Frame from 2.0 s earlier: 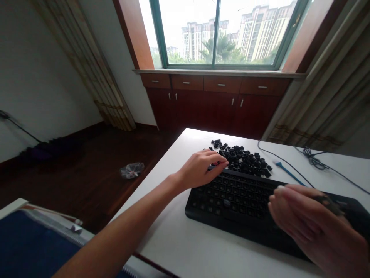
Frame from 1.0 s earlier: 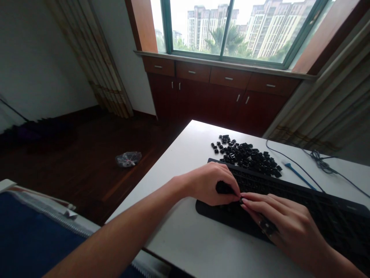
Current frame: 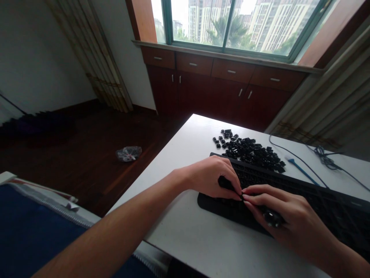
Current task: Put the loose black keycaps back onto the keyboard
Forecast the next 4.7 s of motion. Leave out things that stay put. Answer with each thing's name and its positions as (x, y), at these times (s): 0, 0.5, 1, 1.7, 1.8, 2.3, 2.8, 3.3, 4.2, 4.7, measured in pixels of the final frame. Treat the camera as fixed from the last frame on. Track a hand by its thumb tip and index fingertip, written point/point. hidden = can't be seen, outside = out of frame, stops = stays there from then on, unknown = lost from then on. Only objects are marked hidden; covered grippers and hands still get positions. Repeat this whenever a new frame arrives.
black keycap: (218, 146) (218, 146) (218, 146) (218, 146) (218, 146) (218, 146) (218, 146) (220, 147) (231, 135) (234, 142)
left hand: (240, 199)/(244, 199) (240, 199)/(245, 196) (231, 151)/(232, 152) (216, 140)/(218, 137) (219, 140)/(220, 137) (218, 145)/(225, 143) (224, 150)/(226, 144) (226, 150)/(226, 147) (237, 129)/(240, 133) (240, 135)/(241, 139)
right hand: (254, 207)/(246, 203) (276, 166)/(296, 201) (254, 167)/(276, 202) (257, 210)/(249, 207) (257, 210)/(246, 205) (257, 212)/(247, 206) stops

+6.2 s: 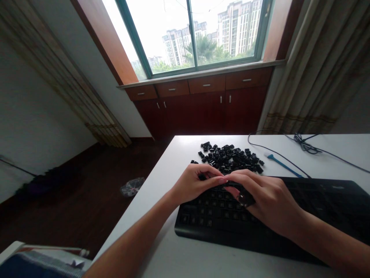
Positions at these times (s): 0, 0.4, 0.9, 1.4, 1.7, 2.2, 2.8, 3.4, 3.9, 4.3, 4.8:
black keycap: (225, 179) (223, 176) (226, 188) (225, 188) (226, 187) (224, 187) (217, 185) hidden hidden hidden hidden
black keycap: hidden hidden hidden (196, 164) (196, 164) (196, 164) (196, 164) (196, 164) (195, 164) (195, 155) (207, 160)
left hand: (225, 180)/(225, 179) (218, 168)/(222, 175) (199, 165)/(213, 169) (209, 170)/(221, 176) (213, 175)/(225, 177) (216, 175)/(227, 178) (216, 179)/(222, 179) (193, 156)/(195, 156) (196, 166)/(201, 164) (194, 156)/(196, 155) (205, 156)/(211, 158)
right hand: (236, 189)/(226, 180) (237, 189)/(226, 178) (236, 194)/(226, 186) (236, 195)/(226, 187) (237, 195)/(227, 186) (237, 195)/(227, 191) (230, 195)/(225, 186) (207, 160)/(225, 184) (227, 143)/(245, 161) (228, 143)/(242, 160) (213, 165)/(208, 155)

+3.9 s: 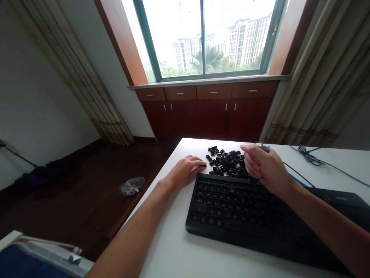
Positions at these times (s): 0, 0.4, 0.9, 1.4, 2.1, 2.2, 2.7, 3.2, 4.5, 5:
black keycap: (203, 165) (204, 157) (218, 162) (221, 166) (221, 169) (224, 167) (219, 193) (222, 199) (224, 198) (225, 202)
left hand: (206, 168)/(210, 166) (205, 157)/(206, 157) (218, 158)/(222, 160) (220, 160)/(224, 165) (222, 162)/(224, 168) (223, 165)/(225, 167) (207, 158)/(207, 155) (212, 174)/(213, 169) (208, 181)/(212, 181) (208, 173)/(209, 172)
right hand: (241, 147)/(257, 164) (241, 147)/(254, 163) (226, 166)/(221, 157) (229, 160)/(231, 159) (229, 165)/(228, 163) (229, 165)/(228, 164) (220, 195)/(220, 192) (222, 203)/(223, 199) (225, 203)/(225, 198) (221, 191)/(231, 193)

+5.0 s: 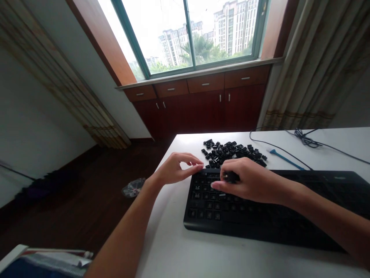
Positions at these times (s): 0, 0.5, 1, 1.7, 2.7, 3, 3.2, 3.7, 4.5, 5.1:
left hand: (202, 168)/(204, 167) (191, 154)/(189, 158) (192, 153)/(190, 158) (209, 169)/(212, 167) (206, 172)/(208, 173) (206, 173)/(208, 174) (206, 174)/(208, 174) (203, 175)/(206, 175) (203, 175)/(206, 176) (197, 157)/(198, 156)
right hand: (216, 186)/(226, 187) (189, 138)/(204, 151) (194, 144)/(211, 156) (218, 174)/(218, 172) (222, 176)/(213, 174) (225, 177)/(215, 173) (227, 177)/(215, 176) (228, 177)/(217, 178) (221, 180)/(217, 178) (197, 140)/(214, 157)

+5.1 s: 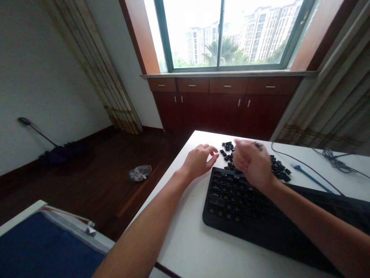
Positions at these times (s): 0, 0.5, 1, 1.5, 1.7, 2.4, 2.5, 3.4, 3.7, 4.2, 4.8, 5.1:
black keycap: hidden hidden (220, 158) (220, 158) (218, 151) (227, 155) (227, 155) (219, 147) (226, 151) (250, 167) hidden hidden
left hand: (219, 155)/(218, 155) (222, 156)/(229, 150) (224, 160)/(227, 160) (223, 160)/(224, 158) (220, 148)/(220, 147) (229, 148)/(229, 150) (229, 149)/(230, 150) (217, 143)/(219, 143) (227, 149)/(225, 145) (252, 168)/(247, 162) (262, 189)/(261, 185) (261, 191)/(262, 187)
right hand: (235, 138)/(250, 158) (237, 136)/(249, 151) (245, 134)/(258, 148) (244, 138)/(256, 154) (243, 141)/(250, 154) (236, 153)/(231, 148) (235, 153)/(232, 149) (238, 150)/(234, 147) (243, 151)/(242, 144) outside outside outside

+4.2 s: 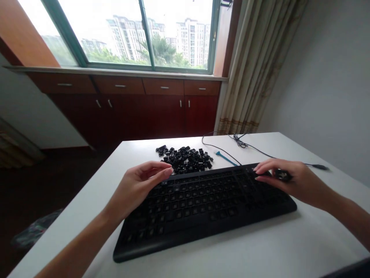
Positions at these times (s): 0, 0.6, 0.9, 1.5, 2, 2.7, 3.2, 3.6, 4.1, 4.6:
left hand: (170, 173)/(169, 167) (185, 189)/(185, 185) (185, 191)/(186, 187) (186, 193)/(187, 188) (186, 193)/(187, 188) (186, 195)/(187, 189) (153, 202)/(153, 196) (115, 257)/(122, 249) (109, 264)/(126, 252) (109, 266)/(125, 257)
right hand: (260, 180)/(257, 173) (282, 198)/(274, 196) (281, 197)/(276, 197) (280, 197)/(278, 198) (281, 198)/(278, 199) (297, 155)/(318, 183) (278, 164)/(299, 189) unknown

